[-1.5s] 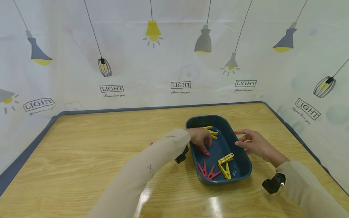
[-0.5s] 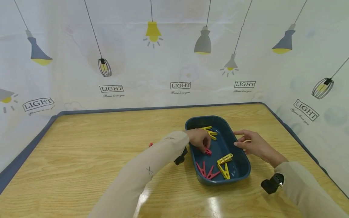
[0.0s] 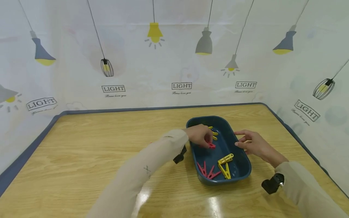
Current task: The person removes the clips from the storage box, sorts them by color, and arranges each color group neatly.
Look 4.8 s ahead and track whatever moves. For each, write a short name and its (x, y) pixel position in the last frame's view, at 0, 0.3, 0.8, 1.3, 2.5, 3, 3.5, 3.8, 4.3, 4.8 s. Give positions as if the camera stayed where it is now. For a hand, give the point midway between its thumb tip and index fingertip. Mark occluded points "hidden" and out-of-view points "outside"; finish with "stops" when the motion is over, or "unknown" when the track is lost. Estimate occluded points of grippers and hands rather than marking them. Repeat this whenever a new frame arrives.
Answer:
red clothespin: (211, 146) (212, 141) (199, 140) (170, 140) (139, 149) (137, 150) (137, 151) (138, 151) stops
left hand: (208, 144) (210, 140) (198, 141) (171, 140) (142, 147) (142, 146) (137, 147) (138, 148) (140, 148) (142, 143)

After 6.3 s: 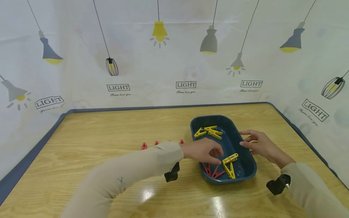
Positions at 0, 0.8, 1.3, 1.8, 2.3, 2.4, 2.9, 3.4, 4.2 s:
red clothespin: (217, 173) (217, 173) (217, 174) (217, 175) (217, 174) (217, 174) (219, 174) (221, 173) (211, 153)
left hand: (220, 158) (223, 164) (220, 167) (218, 168) (217, 169) (217, 169) (216, 169) (216, 166) (204, 151)

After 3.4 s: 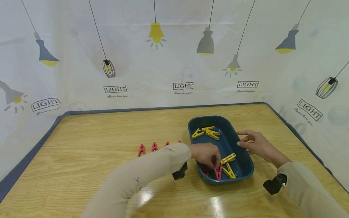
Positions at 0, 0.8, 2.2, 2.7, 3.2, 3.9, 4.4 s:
red clothespin: (218, 173) (208, 154) (135, 142) (127, 148) (125, 152) stops
left hand: (214, 166) (202, 152) (134, 144) (126, 150) (125, 154) (123, 147) (125, 150)

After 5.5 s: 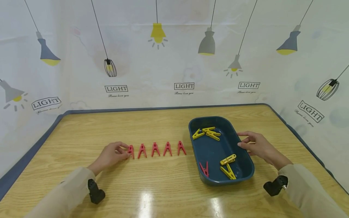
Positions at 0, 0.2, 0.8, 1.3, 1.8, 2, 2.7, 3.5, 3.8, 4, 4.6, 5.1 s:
left hand: (132, 149) (132, 149) (130, 146) (142, 137) (171, 138) (182, 144) (209, 151) (216, 160) (214, 161) (212, 162) (208, 161) (207, 164)

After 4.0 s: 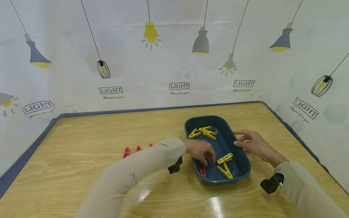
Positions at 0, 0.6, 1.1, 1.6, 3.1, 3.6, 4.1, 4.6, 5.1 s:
red clothespin: (202, 171) (202, 170) (203, 171) (205, 172) (203, 155) (183, 145) (156, 139) (131, 138) (112, 147)
left hand: (209, 161) (205, 161) (204, 163) (206, 165) (200, 148) (179, 140) (154, 136) (129, 136) (111, 145)

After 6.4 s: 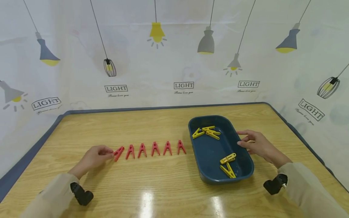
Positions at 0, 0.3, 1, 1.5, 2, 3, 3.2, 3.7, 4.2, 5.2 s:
left hand: (117, 153) (118, 151) (119, 151) (119, 151) (124, 142) (183, 143) (193, 143) (214, 154) (222, 155) (228, 158)

